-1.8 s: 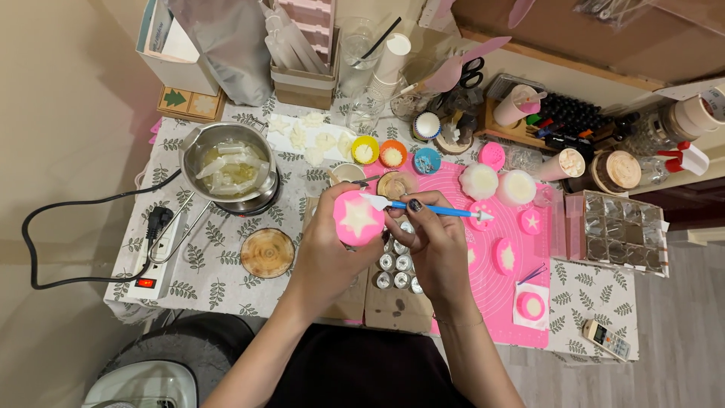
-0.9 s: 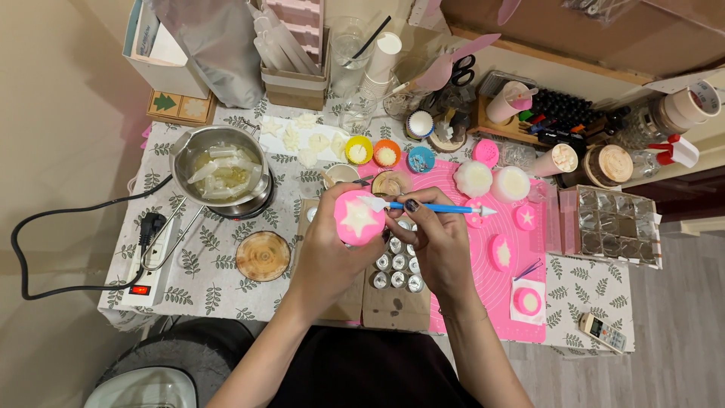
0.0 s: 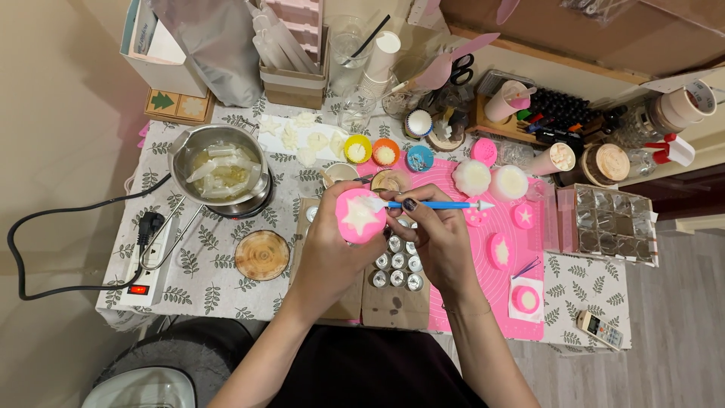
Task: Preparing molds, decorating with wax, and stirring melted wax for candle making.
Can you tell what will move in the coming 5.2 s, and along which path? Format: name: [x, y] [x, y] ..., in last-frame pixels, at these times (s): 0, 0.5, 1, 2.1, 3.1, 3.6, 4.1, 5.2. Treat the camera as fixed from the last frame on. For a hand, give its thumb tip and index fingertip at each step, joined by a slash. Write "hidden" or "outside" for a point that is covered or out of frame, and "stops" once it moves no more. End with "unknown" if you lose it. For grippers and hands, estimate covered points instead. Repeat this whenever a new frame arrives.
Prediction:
round pink silicone star mold: [360, 215] [360, 216] [356, 218] [329, 205] [188, 231] [187, 193] [201, 191] [218, 178]
blue sculpting tool with white tips: [435, 205] [433, 206] [430, 208] [404, 189] [250, 162] [266, 173] [269, 185] [269, 153]
white wax starfish: [360, 215] [359, 216] [355, 218] [329, 205] [188, 231] [189, 193] [202, 189] [219, 176]
left hand: [383, 238]/[363, 188] [382, 238]/[362, 187] [378, 236]/[353, 187] [348, 221]/[327, 182] [217, 239]/[168, 209] [215, 200]/[174, 170] [229, 198]/[183, 171] [237, 188]/[194, 155]
right hand: [412, 203]/[404, 202] [412, 205]/[403, 203] [408, 207]/[399, 204] [390, 186]/[384, 186] [237, 171]/[233, 160] [248, 178]/[239, 170] [247, 190]/[236, 178] [256, 146]/[253, 155]

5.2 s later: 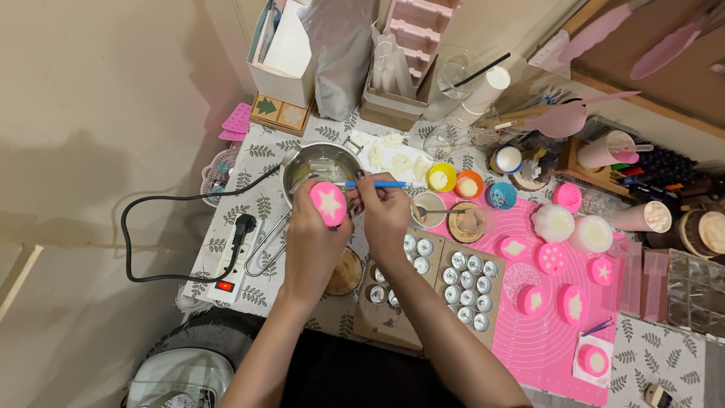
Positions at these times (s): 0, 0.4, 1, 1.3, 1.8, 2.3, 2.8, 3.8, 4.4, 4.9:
round pink silicone star mold: [328, 204] [325, 201] [314, 200] [312, 202] [301, 213] [423, 226] [484, 256] [381, 302] [534, 253] [511, 261]
blue sculpting tool with white tips: [374, 185] [389, 193] [378, 202] [377, 208] [366, 227] [525, 303] [586, 308] [568, 200] [623, 165] [621, 163]
white wax starfish: [330, 203] [326, 201] [317, 202] [314, 205] [301, 213] [422, 225] [483, 254] [379, 301] [532, 253] [511, 260]
left hand: [343, 216]/[312, 180] [340, 215]/[313, 178] [320, 213]/[305, 179] [324, 214]/[301, 182] [328, 220]/[293, 191] [401, 213]/[420, 206] [475, 247]/[478, 237] [369, 305]/[374, 287] [523, 248]/[528, 240] [498, 259]/[502, 255]
right hand: [364, 177]/[358, 184] [375, 187]/[369, 186] [361, 199]/[353, 194] [360, 202]/[354, 190] [372, 243]/[354, 209] [519, 315]/[520, 287] [572, 322]/[576, 311] [576, 211]/[564, 204] [633, 163]/[644, 159] [642, 152]/[646, 148]

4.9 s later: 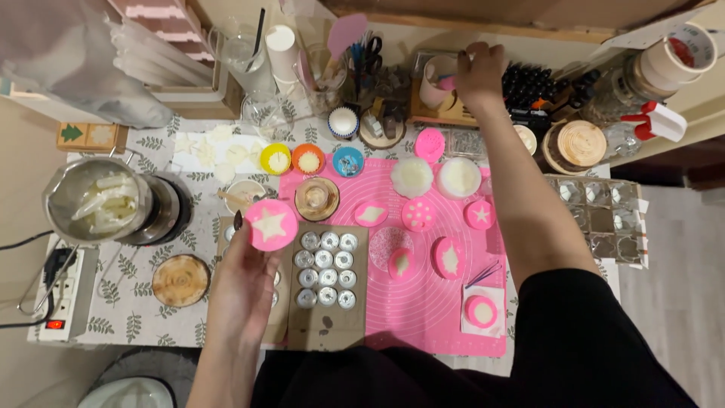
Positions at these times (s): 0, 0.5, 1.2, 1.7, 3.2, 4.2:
round pink silicone star mold: [271, 224] [273, 230] [242, 241] [140, 240] [181, 265] [170, 236]
blue sculpting tool with white tips: [447, 77] [447, 71] [446, 59] stops
white wax starfish: [270, 224] [273, 230] [244, 241] [140, 240] [181, 265] [170, 232]
left hand: [241, 228]/[262, 220] [244, 234]/[264, 225] [217, 251]/[231, 226] [98, 244]/[127, 223] [151, 247]/[176, 254] [158, 248]/[173, 222]
right hand: [464, 58]/[470, 53] [497, 71]/[513, 58] [269, 248]/[256, 250] [173, 248]/[163, 244] [192, 250]/[192, 250] [200, 256]/[193, 250]

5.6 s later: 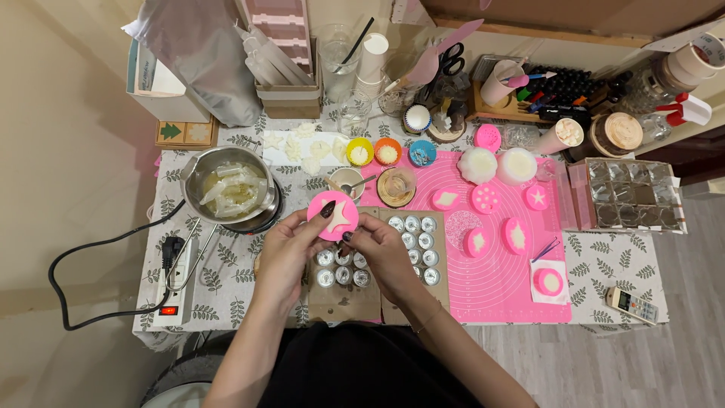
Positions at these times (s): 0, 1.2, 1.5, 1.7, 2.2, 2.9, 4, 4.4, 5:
round pink silicone star mold: [333, 215] [321, 208] [319, 208] [315, 208] [230, 208] [138, 232] [207, 197] [214, 196] [213, 201]
white wax starfish: [336, 215] [322, 207] [320, 207] [317, 206] [232, 206] [140, 228] [207, 196] [216, 196] [213, 201]
left hand: [322, 217]/[329, 212] [313, 218]/[314, 206] [310, 218]/[311, 207] [303, 218]/[306, 206] [221, 220]/[224, 212] [127, 243]/[138, 236] [171, 193]/[197, 191] [184, 194]/[208, 196] [183, 200]/[209, 198]
right hand: [350, 234]/[339, 223] [338, 221]/[327, 209] [336, 220]/[327, 209] [334, 223]/[323, 210] [296, 209]/[292, 189] [220, 176]/[218, 173] [235, 186]/[227, 188] [233, 190]/[228, 192] [229, 194]/[226, 193]

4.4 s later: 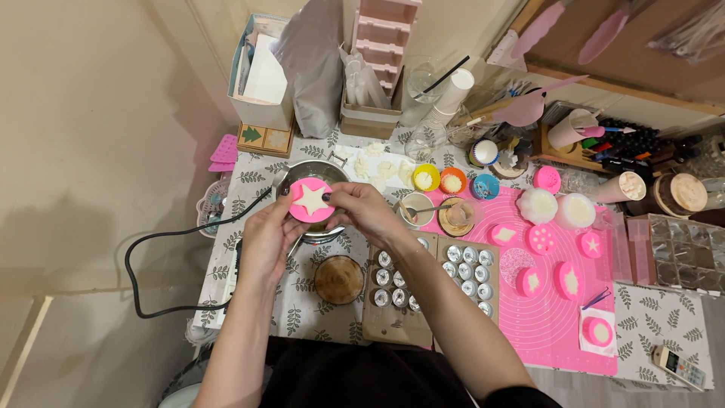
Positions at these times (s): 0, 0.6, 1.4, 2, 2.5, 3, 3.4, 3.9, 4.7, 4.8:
round pink silicone star mold: [310, 199] [308, 204] [278, 198] [291, 196] [303, 196] [307, 197] [312, 199] [306, 198] [295, 196] [294, 195]
white wax starfish: [312, 199] [308, 204] [278, 197] [296, 193] [308, 199] [313, 199] [316, 200] [319, 188] stops
left hand: [287, 194]/[302, 198] [283, 199]/[302, 201] [254, 202]/[269, 205] [273, 197]/[279, 194] [290, 193]/[293, 190] [294, 194]/[297, 188] [297, 193]/[301, 190] [286, 191]/[296, 193] [274, 192]/[287, 192] [273, 193]/[285, 194]
right hand: [329, 196]/[322, 197] [325, 199]/[321, 198] [318, 183]/[314, 184] [300, 206]/[300, 180] [320, 203]/[318, 194] [325, 205]/[319, 193] [331, 200]/[323, 192] [337, 191]/[327, 180] [336, 193]/[331, 172] [334, 195]/[334, 164]

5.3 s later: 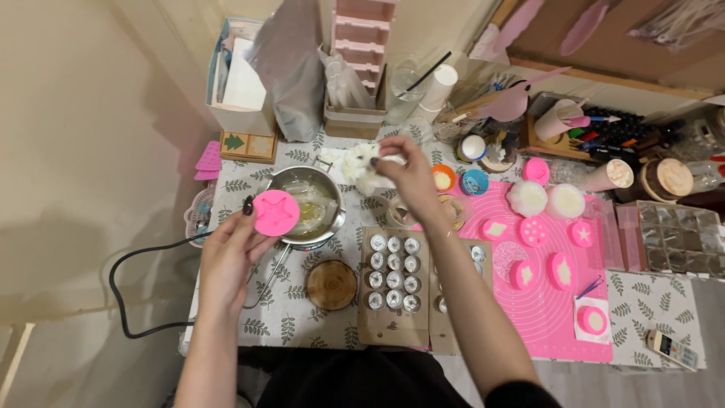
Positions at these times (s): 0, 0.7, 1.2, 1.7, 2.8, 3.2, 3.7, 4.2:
round pink silicone star mold: [274, 213] [261, 210] [259, 206] [271, 197] [268, 196] [252, 196] [246, 195] [282, 190]
white wax starfish: [365, 162] [335, 140] [328, 148] [322, 148] stops
left hand: [248, 212]/[262, 212] [233, 211]/[247, 213] [231, 209]/[246, 207] [244, 203]/[254, 202] [248, 206]/[258, 198] [228, 205]/[242, 200] [222, 207]/[234, 203] [277, 208]/[271, 186]
right hand: [377, 166]/[381, 145] [338, 144]/[340, 137] [329, 148]/[330, 144] [345, 148]/[338, 139] [282, 205]/[279, 199] [306, 203]/[306, 198] [318, 200]/[317, 194] [301, 199]/[298, 183]

